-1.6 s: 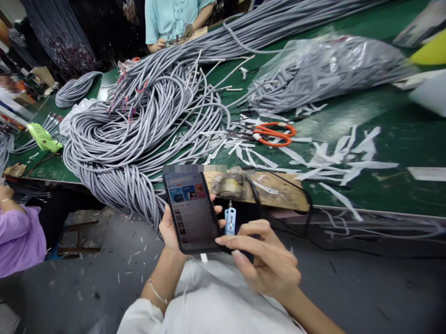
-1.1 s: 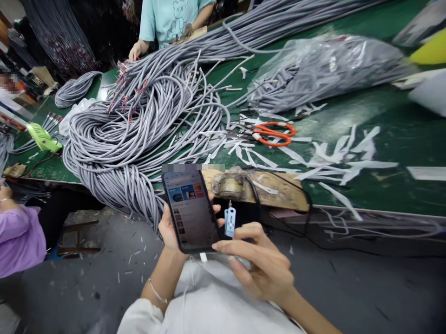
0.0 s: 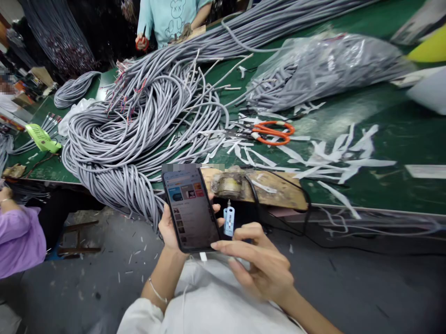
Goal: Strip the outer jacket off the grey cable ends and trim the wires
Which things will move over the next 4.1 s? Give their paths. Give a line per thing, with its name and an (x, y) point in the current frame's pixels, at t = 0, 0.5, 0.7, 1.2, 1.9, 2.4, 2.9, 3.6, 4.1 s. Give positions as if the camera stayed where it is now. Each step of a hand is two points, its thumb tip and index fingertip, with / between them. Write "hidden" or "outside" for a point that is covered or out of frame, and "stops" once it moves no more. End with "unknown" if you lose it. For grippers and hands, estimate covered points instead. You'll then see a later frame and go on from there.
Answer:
black smartphone: (192, 209) (192, 210) (195, 213) (202, 219) (196, 210) stops
left hand: (168, 198)/(206, 192) (168, 199)/(208, 195) (172, 203)/(208, 196) (181, 209)/(210, 206) (171, 201)/(214, 200) (169, 202)/(213, 200) stops
right hand: (232, 253)/(221, 252) (231, 247)/(219, 243) (230, 227)/(223, 212) (220, 207)/(221, 183) (235, 249)/(225, 249) (233, 258)/(222, 255) (228, 263)/(217, 259) (226, 262)/(214, 257) (228, 258)/(216, 255)

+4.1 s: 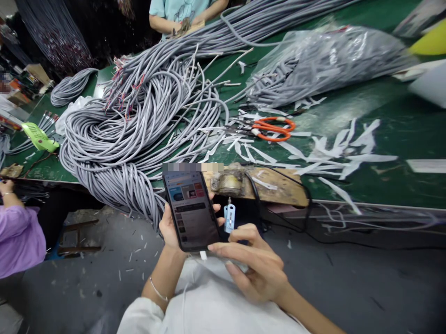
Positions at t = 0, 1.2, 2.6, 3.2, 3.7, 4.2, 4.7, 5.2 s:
black smartphone: (192, 208) (192, 212) (192, 224) (184, 231) (182, 240) (185, 239) stops
left hand: (168, 199)/(210, 196) (170, 205)/(203, 199) (171, 225)/(207, 208) (163, 225)/(194, 210) (162, 236)/(192, 225) (165, 234)/(191, 219) (163, 231)/(191, 218) (166, 231)/(196, 221)
right hand: (229, 256)/(217, 253) (221, 237)/(211, 231) (229, 240)/(220, 236) (218, 242)/(213, 244) (196, 260)/(194, 267) (209, 243)/(202, 244) (212, 245)/(205, 246) (212, 257)/(209, 255)

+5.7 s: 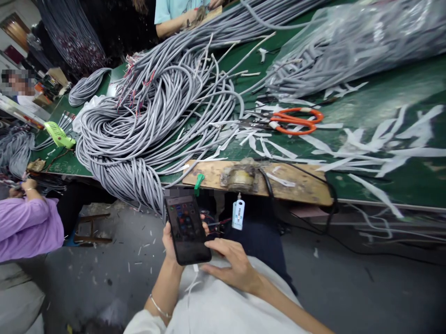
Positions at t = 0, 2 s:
right hand: (206, 263)/(206, 247) (194, 274)/(190, 269)

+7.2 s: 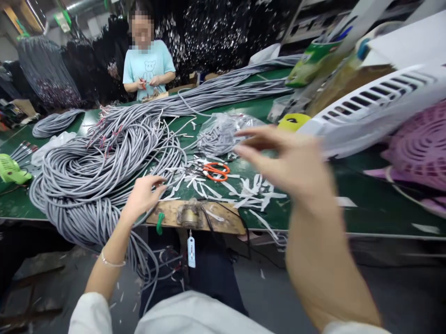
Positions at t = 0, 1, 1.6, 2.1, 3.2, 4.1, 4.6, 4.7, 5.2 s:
grey cable: hidden (179, 196) (173, 208) hidden (178, 201) stops
left hand: (167, 188)/(169, 183) (157, 141)/(162, 143) (164, 159)/(167, 156) unknown
right hand: (234, 151)/(228, 143) (171, 166)/(168, 168) (230, 158)/(227, 157) (202, 139)/(198, 139) (181, 157)/(178, 165) (181, 157)/(179, 169) (180, 157)/(178, 168) (181, 158)/(178, 167) (182, 156)/(181, 163)

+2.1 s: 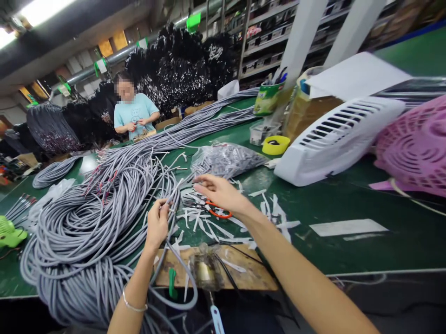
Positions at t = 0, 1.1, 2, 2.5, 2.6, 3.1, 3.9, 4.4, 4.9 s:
right hand: (197, 184)/(193, 182) (180, 203)/(179, 211) (180, 203)/(181, 215) (180, 204)/(179, 214) (180, 204)/(180, 213) (181, 202)/(182, 208) (179, 207)/(179, 214) (179, 202)/(180, 211) (179, 203)/(179, 213)

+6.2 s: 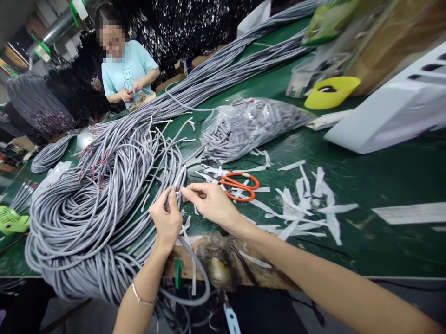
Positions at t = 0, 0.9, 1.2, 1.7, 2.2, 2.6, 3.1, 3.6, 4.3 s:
small dark blade tool: (199, 195) (198, 198) (198, 198) (189, 225) (198, 194) (198, 194) (197, 196) (197, 195) (188, 191)
left hand: (173, 192)/(176, 187) (174, 194)/(177, 192) (173, 194)/(175, 192) (174, 193)/(179, 200) (170, 188)/(173, 204) (172, 191)/(174, 207) (167, 186)/(170, 203) (168, 190)/(172, 205) unknown
right hand: (181, 189)/(186, 203) (185, 187)/(188, 194) (185, 189)/(187, 195) (177, 210)/(176, 214) (184, 187)/(185, 192) (183, 188)/(184, 197) (183, 189)/(184, 195) (182, 189)/(183, 195) (171, 193)/(178, 189)

